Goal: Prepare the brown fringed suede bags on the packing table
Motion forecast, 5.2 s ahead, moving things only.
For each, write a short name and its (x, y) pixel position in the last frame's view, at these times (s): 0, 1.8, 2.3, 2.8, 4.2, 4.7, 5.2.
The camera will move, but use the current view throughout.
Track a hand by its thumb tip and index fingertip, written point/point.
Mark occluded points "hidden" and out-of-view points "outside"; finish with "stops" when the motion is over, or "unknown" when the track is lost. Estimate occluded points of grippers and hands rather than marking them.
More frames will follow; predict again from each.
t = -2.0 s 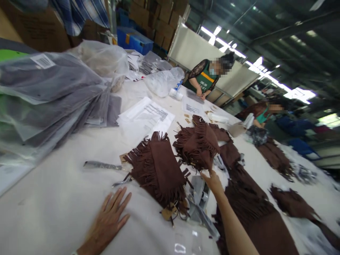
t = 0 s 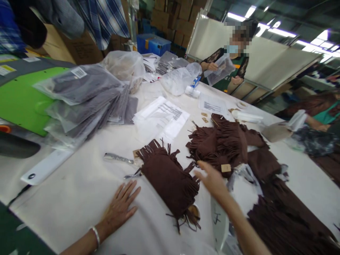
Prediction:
brown fringed suede bag: (169, 181) outside (130, 229) (116, 222) (138, 192) (140, 189) (143, 168)
left hand: (134, 206)/(139, 191) (85, 205)/(110, 205) unknown
right hand: (196, 175)/(197, 164) outside/(123, 242) (127, 246)/(141, 226) outside/(141, 252) (148, 216)/(144, 221) (150, 205)/(145, 208) (171, 190)/(176, 189)

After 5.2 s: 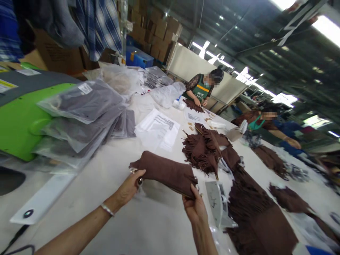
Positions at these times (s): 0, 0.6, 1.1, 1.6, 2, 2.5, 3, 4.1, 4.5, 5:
brown fringed suede bag: (166, 172) (159, 193) (158, 196) (159, 194) (159, 195) (159, 193) (161, 194) (161, 190) stops
left hand: (147, 169)/(149, 168) (135, 196)/(133, 195) (109, 199)/(107, 198) (126, 177)/(125, 180) (128, 179)/(125, 182) (112, 203)/(116, 199) (134, 221)/(132, 227) (132, 173)/(134, 172) (154, 209)/(153, 208) (131, 173)/(132, 175)
right hand: (191, 184)/(193, 183) (175, 211)/(177, 210) unknown

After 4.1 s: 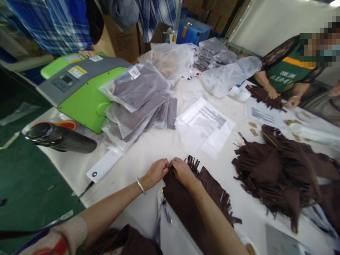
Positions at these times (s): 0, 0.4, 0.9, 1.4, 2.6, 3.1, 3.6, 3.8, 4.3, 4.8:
brown fringed suede bag: (195, 205) (197, 208) (198, 207) (199, 209) (195, 192) (201, 184) (195, 193) (194, 199) (200, 207) (197, 205)
left hand: (166, 168)/(168, 169) (184, 224)/(183, 221) (165, 168)/(166, 170) (187, 213)/(186, 213) unknown
right hand: (175, 167)/(171, 169) (194, 200)/(192, 204) (181, 180)/(178, 180) (186, 181)/(185, 182) (188, 191)/(188, 188) unknown

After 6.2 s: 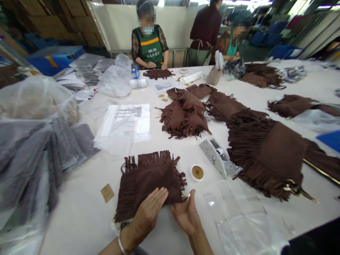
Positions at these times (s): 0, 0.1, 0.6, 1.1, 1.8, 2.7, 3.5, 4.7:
left hand: (155, 205)/(168, 194) (155, 207)/(169, 197) (158, 192)/(161, 179) (147, 188)/(152, 175) (146, 186)/(154, 177) (158, 177)/(166, 172) (159, 188)/(165, 187) (167, 180)/(168, 171)
right hand: (194, 186)/(175, 188) (189, 184)/(172, 184) (169, 186)/(170, 171) (161, 188)/(165, 172) (174, 190)/(172, 185) (156, 229)/(152, 202) (179, 203)/(175, 199) (184, 165)/(182, 167)

